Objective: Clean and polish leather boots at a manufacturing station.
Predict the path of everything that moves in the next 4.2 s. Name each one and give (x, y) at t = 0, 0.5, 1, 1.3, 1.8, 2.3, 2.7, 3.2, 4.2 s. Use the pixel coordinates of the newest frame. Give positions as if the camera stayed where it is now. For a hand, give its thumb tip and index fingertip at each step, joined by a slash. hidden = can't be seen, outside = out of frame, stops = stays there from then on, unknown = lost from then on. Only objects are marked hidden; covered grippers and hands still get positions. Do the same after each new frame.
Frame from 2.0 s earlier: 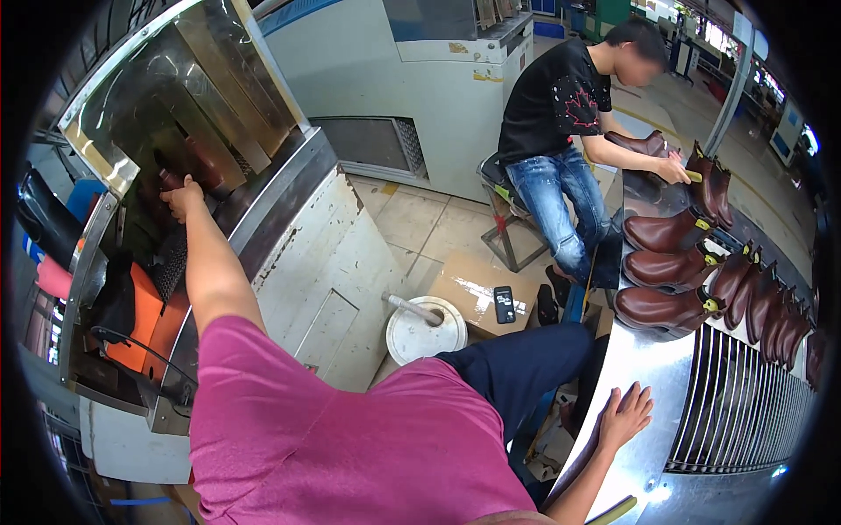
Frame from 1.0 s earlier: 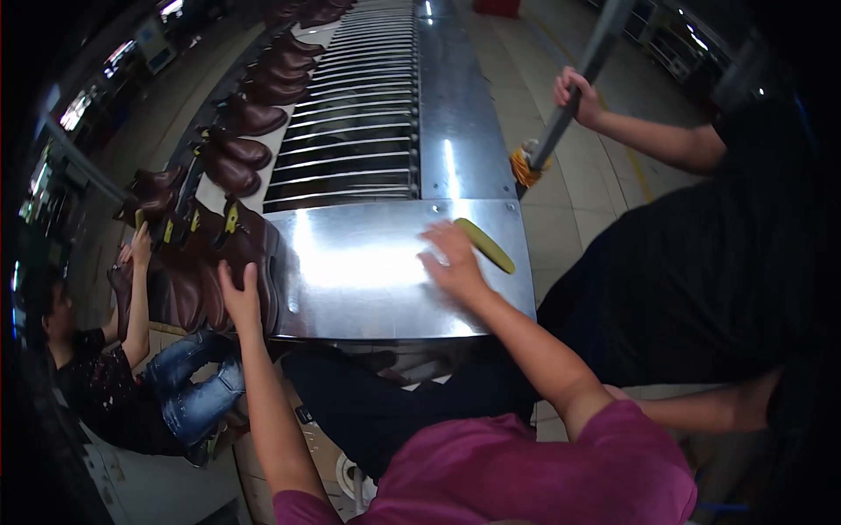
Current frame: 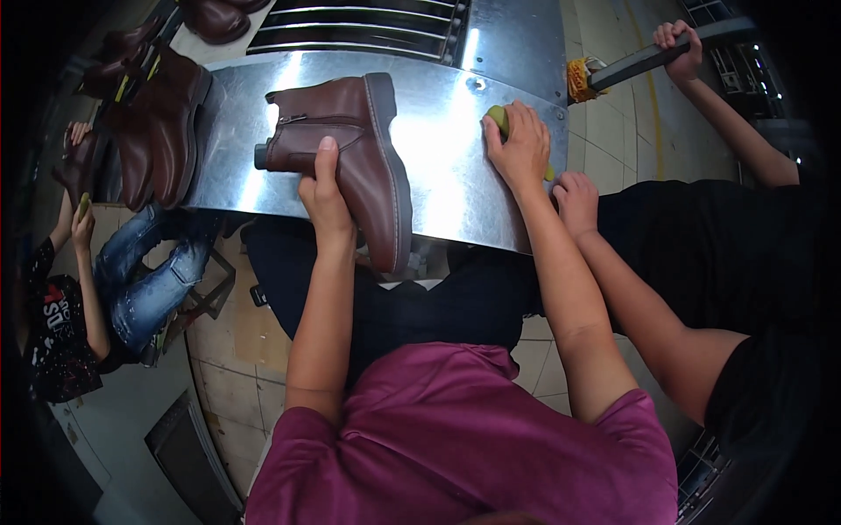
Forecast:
brown leather ankle boot: (348, 160) (303, 249) (304, 263) (314, 266) (329, 279) (342, 280) (340, 276) (328, 289) (337, 273)
olive-green polishing stick: (518, 142) (516, 141) (412, 139) (413, 144) (391, 135) (365, 122) (364, 132) (413, 147) (341, 122)
left hand: (331, 142)/(343, 140) (313, 286)/(275, 250) (323, 287)/(285, 249) (333, 288)/(283, 240) (337, 291)/(292, 254) (306, 272)/(300, 253) (295, 256)/(302, 237) (305, 279)/(301, 256) (309, 270)/(302, 246)
right hand: (487, 122)/(505, 109) (488, 119)/(507, 106) (422, 82)/(399, 100) (427, 112)/(398, 124) (402, 90)/(380, 108) (354, 109)/(340, 130) (351, 112)/(343, 130) (416, 120)/(393, 139) (305, 138)/(309, 146)

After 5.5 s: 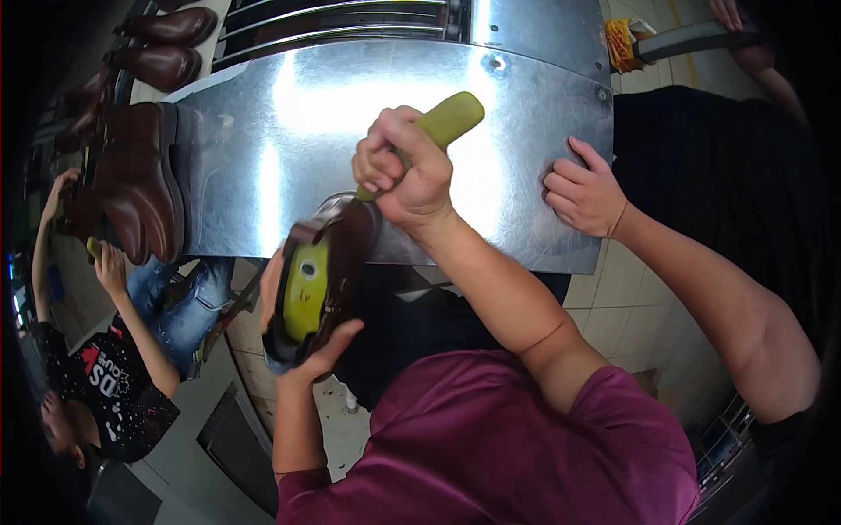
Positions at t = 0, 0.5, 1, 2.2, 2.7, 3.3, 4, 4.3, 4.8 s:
brown leather ankle boot: (319, 278) (351, 269) (336, 203) (334, 173) (334, 173) (334, 173) (344, 213) (352, 225) (324, 311)
brown leather ankle boot: (158, 64) (158, 64) hidden (166, 84) (118, 70) (179, 184) (198, 192) stops
olive-green polishing stick: (420, 144) (435, 139) (450, 172) (456, 141) (452, 130) (439, 109) (494, 182) (500, 188) (459, 209)
left hand: (358, 328)/(305, 272) (399, 269)/(352, 241) (333, 123)/(282, 110) (158, 60)/(141, 99) (99, 66)/(112, 70) (196, 199)/(152, 200) (311, 212)/(333, 174) (318, 230)/(332, 194) (336, 346)/(289, 311)
right hand: (389, 116)/(381, 146) (403, 119)/(390, 153) (424, 137)/(415, 171) (441, 121)/(458, 124) (440, 112)/(458, 117) (444, 113)/(448, 104) (495, 177)/(489, 161) (485, 185)/(488, 167) (413, 219)/(411, 182)

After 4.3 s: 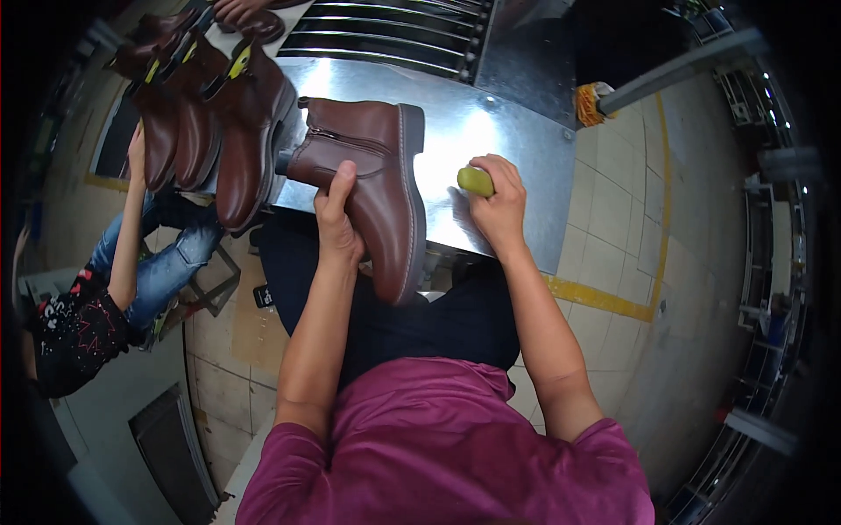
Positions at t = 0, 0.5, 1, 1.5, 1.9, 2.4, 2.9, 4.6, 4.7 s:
brown leather ankle boot: (371, 181) (321, 257) (340, 273) (343, 267) (339, 266) (329, 241) (336, 203) (359, 260) (361, 259)
olive-green polishing stick: (481, 184) (454, 176) (435, 172) (386, 146) (340, 163) (456, 182) (462, 203) (407, 145) (407, 149)
left hand: (348, 172)/(358, 160) (321, 297)/(291, 248) (342, 308)/(318, 258) (337, 286)/(330, 255) (337, 298)/(334, 255) (325, 256)/(307, 217) (302, 180)/(310, 166) (376, 271)/(364, 255) (376, 272)/(365, 255)
right hand: (470, 182)/(474, 166) (422, 174)/(423, 155) (432, 137)/(415, 149) (366, 122)/(360, 130) (308, 172)/(306, 180) (424, 179)/(415, 159) (435, 185)/(430, 170) (369, 128)/(373, 116) (367, 138)/(372, 123)

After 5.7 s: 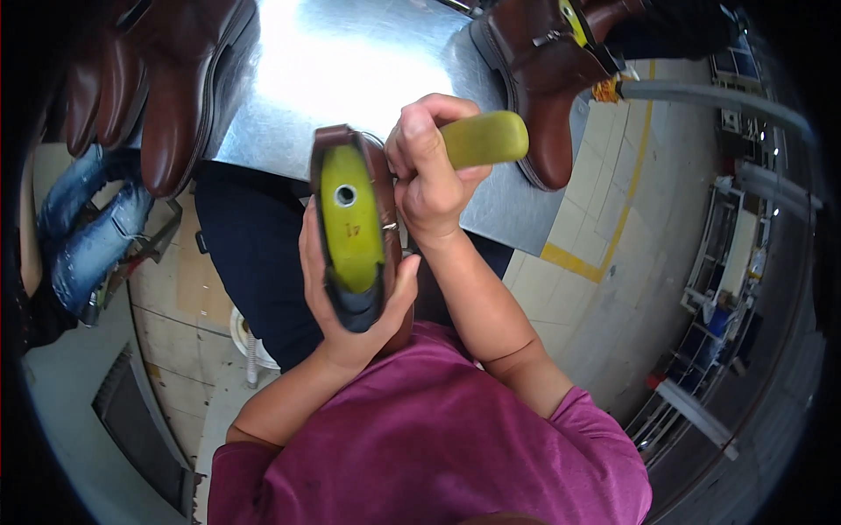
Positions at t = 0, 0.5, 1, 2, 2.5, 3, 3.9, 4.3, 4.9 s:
brown leather ankle boot: (361, 230) (335, 239) (319, 240) (329, 245) (336, 247) (325, 247) (310, 241) (319, 247) (309, 242)
olive-green polishing stick: (463, 144) (483, 157) (428, 121) (357, 84) (373, 141) (402, 253) (401, 182) (326, 227) (456, 174)
left hand: (410, 266)/(333, 210) (362, 265)/(339, 238) (345, 293)/(316, 243) (359, 300)/(369, 256) (362, 307)/(367, 264) (358, 299)/(367, 259) (335, 273)/(329, 249) (350, 297)/(356, 252) (326, 268)/(313, 242)
right hand: (406, 108)/(408, 101) (469, 122)/(448, 105) (409, 69)/(394, 70) (371, 51)/(341, 96) (385, 140)/(364, 164) (375, 288)/(377, 271) (387, 150)/(388, 143) (269, 210)/(285, 188) (463, 121)/(452, 133)

